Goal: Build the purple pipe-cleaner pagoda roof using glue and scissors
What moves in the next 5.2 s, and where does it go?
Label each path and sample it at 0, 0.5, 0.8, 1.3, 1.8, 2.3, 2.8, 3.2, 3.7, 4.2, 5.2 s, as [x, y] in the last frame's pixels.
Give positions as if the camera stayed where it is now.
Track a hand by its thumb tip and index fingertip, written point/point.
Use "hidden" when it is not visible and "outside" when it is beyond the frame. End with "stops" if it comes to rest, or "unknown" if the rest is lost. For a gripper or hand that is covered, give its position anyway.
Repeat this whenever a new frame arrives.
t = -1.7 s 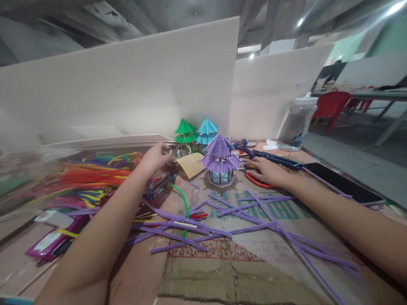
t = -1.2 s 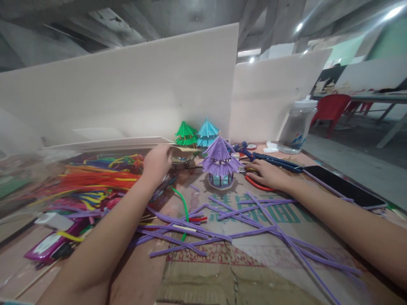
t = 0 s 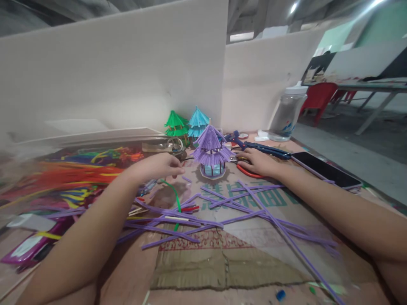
purple pipe-cleaner pagoda: [211, 152] [211, 152] [211, 152] [211, 152] [211, 152] [211, 152] [210, 152] [211, 153] [210, 152] [211, 152] [202, 155]
long purple pipe cleaner: [281, 231] [281, 231] [281, 231] [281, 231] [280, 218] [258, 185] [232, 184] [236, 184] [239, 173] [241, 183] [231, 198]
left hand: [183, 170]/[179, 175] [202, 188]/[204, 189] [194, 180]/[195, 180] [191, 178]/[190, 178] [191, 176]/[190, 178] [198, 127]/[197, 130] [212, 126]/[213, 127] [225, 130]/[219, 139] [216, 114]/[207, 132] [214, 130]/[210, 126] [201, 125]/[201, 129]
right hand: [238, 163]/[235, 158] [238, 163]/[235, 158] [238, 164]/[235, 159] [252, 174]/[254, 175] [244, 174]/[246, 177] [228, 145]/[231, 149] [225, 149]/[227, 153] [224, 147]/[228, 151] [222, 141]/[224, 155] [229, 151]/[238, 163] [232, 146]/[235, 142]

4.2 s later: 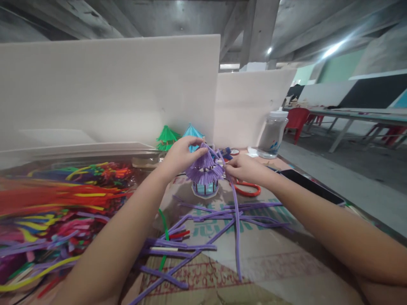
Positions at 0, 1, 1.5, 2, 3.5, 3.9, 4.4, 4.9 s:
purple pipe-cleaner pagoda: [204, 169] [195, 173] stops
long purple pipe cleaner: [236, 206] [227, 222] stops
blue hot glue gun: [225, 154] [224, 155] [239, 139] [238, 153] [232, 161] stops
left hand: [207, 148]/[204, 144] [194, 143]/[194, 147] stops
right hand: [222, 169]/[231, 182] [224, 162]/[226, 159] [231, 147]/[229, 148] [227, 166]/[228, 165] [223, 173]/[226, 169] [221, 172]/[225, 169] [221, 174]/[227, 171] [221, 171]/[224, 168]

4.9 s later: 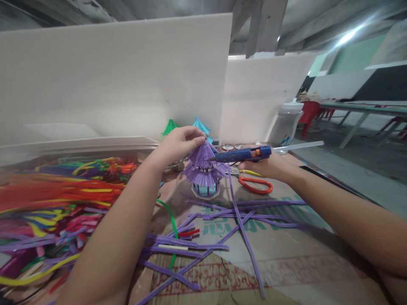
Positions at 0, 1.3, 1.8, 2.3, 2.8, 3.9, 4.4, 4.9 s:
blue hot glue gun: [245, 155] [246, 151] [247, 150] stops
right hand: [233, 167]/[235, 163] [232, 162]/[236, 160] [234, 158]/[241, 159] [236, 155]/[247, 158] [235, 155]/[238, 155] [236, 155]/[238, 155] [237, 155]/[243, 157] [236, 156]/[245, 156]

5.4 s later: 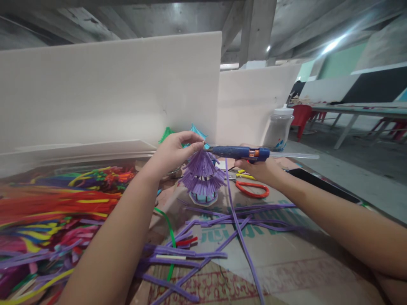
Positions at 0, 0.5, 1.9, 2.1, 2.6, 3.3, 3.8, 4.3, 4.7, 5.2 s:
blue hot glue gun: [243, 153] [242, 155] [243, 153] [242, 155] [241, 156] [241, 160] [242, 156] [241, 160] [241, 162] [240, 169]
right hand: [231, 161]/[239, 161] [230, 163]/[238, 163] [231, 162]/[239, 162] [230, 163]/[239, 164] [229, 166]/[235, 166] [229, 171]/[229, 165] [230, 166]/[232, 164] [229, 173]/[229, 166] [230, 175]/[227, 167] [236, 182]/[237, 178]

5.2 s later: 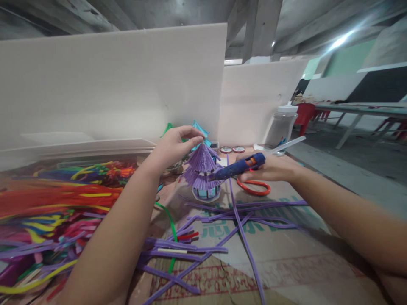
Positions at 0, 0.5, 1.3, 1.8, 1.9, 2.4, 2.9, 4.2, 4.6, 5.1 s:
blue hot glue gun: [242, 166] [245, 158] [246, 157] [247, 157] [247, 157] [246, 158] [253, 147] [231, 151] stops
right hand: [238, 179]/[239, 175] [236, 172]/[234, 166] [237, 170]/[231, 160] [238, 170]/[229, 158] [238, 170]/[229, 156] [239, 171]/[231, 162] [247, 154]/[243, 164] [231, 156]/[233, 154] [238, 160]/[242, 160] [222, 164]/[226, 172]

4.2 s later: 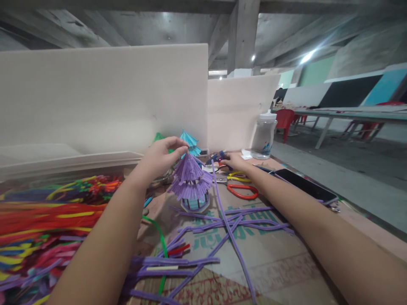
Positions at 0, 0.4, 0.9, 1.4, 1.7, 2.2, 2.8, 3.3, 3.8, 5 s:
long purple pipe cleaner: [228, 229] [228, 229] [227, 227] [246, 210] [235, 217] [242, 219] [239, 219] [222, 227] [214, 230] [217, 231]
right hand: [220, 162]/[222, 160] [227, 165]/[231, 165] [210, 171]/[215, 179] [197, 164]/[210, 173] [194, 159]/[206, 168] [195, 162]/[206, 170] [193, 161]/[202, 171] [200, 180]/[209, 191] [191, 187]/[195, 199] [209, 177]/[192, 169]

